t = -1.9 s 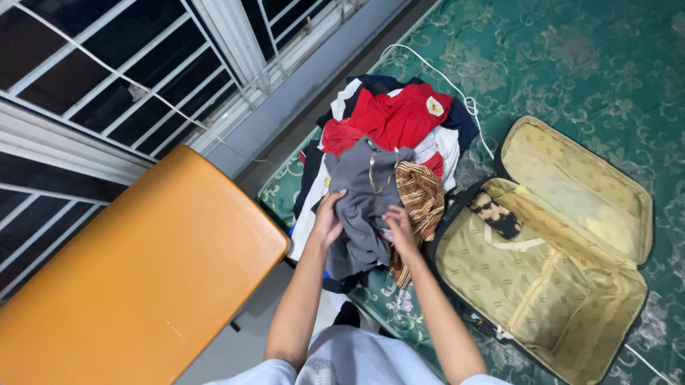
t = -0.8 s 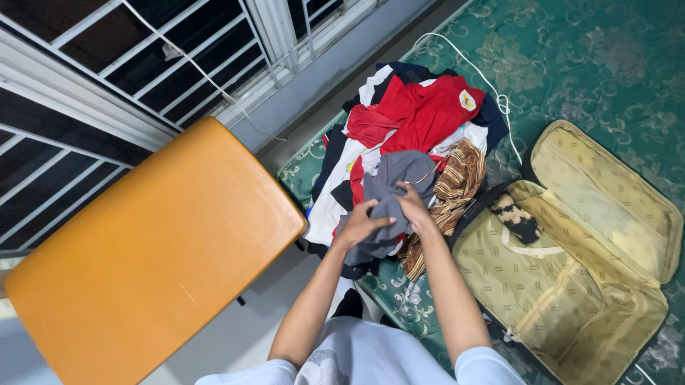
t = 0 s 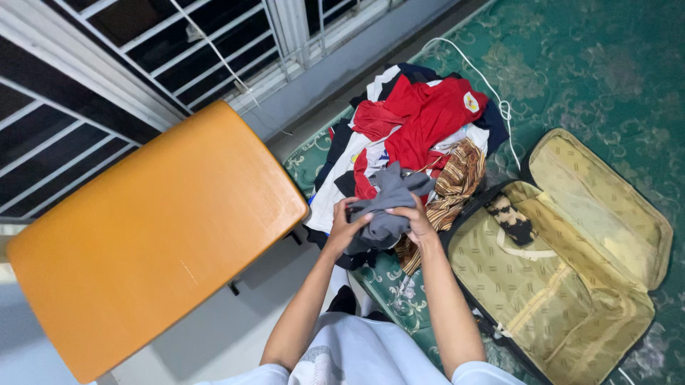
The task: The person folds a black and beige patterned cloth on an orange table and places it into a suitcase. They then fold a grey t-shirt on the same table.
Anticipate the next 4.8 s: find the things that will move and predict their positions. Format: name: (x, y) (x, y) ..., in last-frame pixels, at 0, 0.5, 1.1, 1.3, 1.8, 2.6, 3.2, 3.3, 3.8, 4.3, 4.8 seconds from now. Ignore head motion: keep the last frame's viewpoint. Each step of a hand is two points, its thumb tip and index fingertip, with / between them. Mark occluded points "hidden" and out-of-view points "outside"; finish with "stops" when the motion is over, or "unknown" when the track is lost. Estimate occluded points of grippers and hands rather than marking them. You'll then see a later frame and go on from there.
grey t-shirt: (385, 205) (374, 228) (303, 299) (278, 320) (206, 307) (144, 262) (180, 264) (177, 263) (181, 260) (177, 252) (189, 252)
left hand: (368, 215)/(356, 202) (330, 232)/(370, 223) (243, 315)/(249, 294) (220, 331)/(228, 314) (151, 314)/(159, 304) (124, 301)/(134, 299) (119, 319)/(131, 329) (126, 322)/(131, 341) (164, 273)/(144, 257) (146, 232)/(128, 225) (207, 216)/(203, 209)
right hand: (392, 211)/(389, 196) (405, 220)/(391, 203) (359, 283)/(346, 264) (330, 303)/(318, 281) (245, 274)/(247, 270) (190, 256)/(195, 220) (273, 234)/(287, 231) (270, 239)/(291, 230) (211, 269)/(212, 231) (213, 263)/(224, 215) (215, 263)/(222, 215)

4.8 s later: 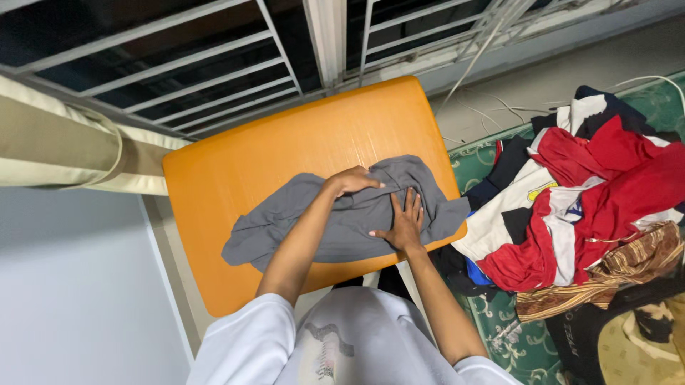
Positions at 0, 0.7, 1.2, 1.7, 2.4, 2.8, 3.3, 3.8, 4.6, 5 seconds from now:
grey t-shirt: (348, 214) (348, 187) (339, 189) (334, 199) (330, 199) (330, 197) (323, 176) (322, 188) (326, 185) (325, 183)
left hand: (383, 188)/(369, 174) (325, 133)/(308, 113) (301, 236)/(271, 218) (253, 227)/(227, 214) (261, 216)/(252, 208) (251, 202)/(244, 197) (262, 182)/(224, 168) (261, 241)/(228, 242) (247, 228)/(250, 222) (226, 211)/(235, 203)
right hand: (371, 236)/(394, 192) (373, 234)/(405, 190) (377, 236)/(412, 199) (383, 207)/(408, 182) (334, 142)/(340, 119) (339, 120)/(348, 122) (356, 115)/(372, 90) (364, 185)/(375, 154) (352, 227)/(352, 181) (355, 228)/(352, 181)

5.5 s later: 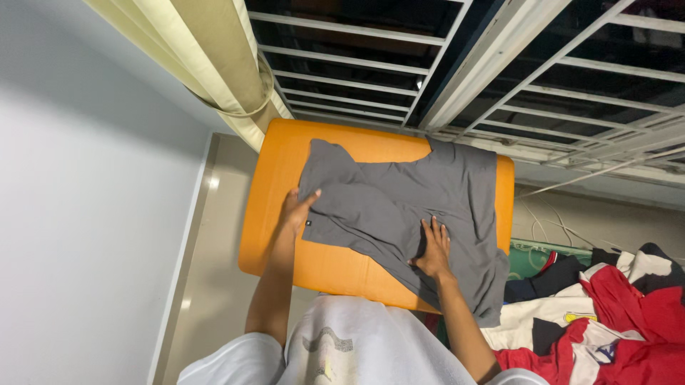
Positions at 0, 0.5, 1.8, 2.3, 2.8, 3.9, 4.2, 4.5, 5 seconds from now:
grey t-shirt: (398, 212) (395, 206) (400, 178) (402, 188) (397, 196) (398, 191) (398, 183) (397, 174) (392, 175)
left hand: (318, 195)/(303, 189) (297, 211)/(276, 202) (352, 175)/(333, 153) (323, 205)/(312, 206) (294, 219)/(290, 215) (346, 219)/(333, 199) (349, 200)/(336, 181) (348, 187)/(336, 168) (340, 195)/(326, 175)
right hand: (409, 264)/(425, 221) (411, 262)/(426, 227) (410, 191)/(439, 162) (423, 240)/(452, 220) (412, 267)/(445, 233) (426, 242)/(451, 222) (424, 223)/(450, 205) (423, 207)/(448, 189) (423, 214)/(447, 197)

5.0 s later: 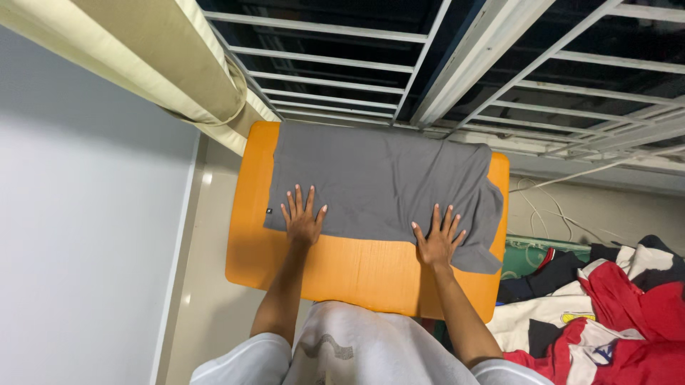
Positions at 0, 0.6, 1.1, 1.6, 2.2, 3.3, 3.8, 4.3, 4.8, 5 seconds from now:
grey t-shirt: (380, 185) (365, 207) (359, 221) (371, 226) (387, 221) (391, 216) (387, 214) (391, 204) (384, 212) (377, 217)
left hand: (325, 207)/(311, 187) (298, 241)/(284, 219) (300, 256)/(281, 240) (408, 266)/(412, 238) (422, 250)/(419, 225) (416, 231)/(410, 209) (362, 231)/(352, 209) (367, 205)/(357, 183) (312, 240)/(295, 222) (295, 251)/(278, 232)
right hand: (413, 225)/(439, 206) (399, 271)/(430, 250) (405, 297)/(448, 275) (466, 258)/(480, 254) (486, 259)/(516, 265) (523, 198)/(534, 203) (455, 242)/(478, 225) (461, 218)/(483, 200) (457, 280)/(483, 268) (448, 288)/(479, 278)

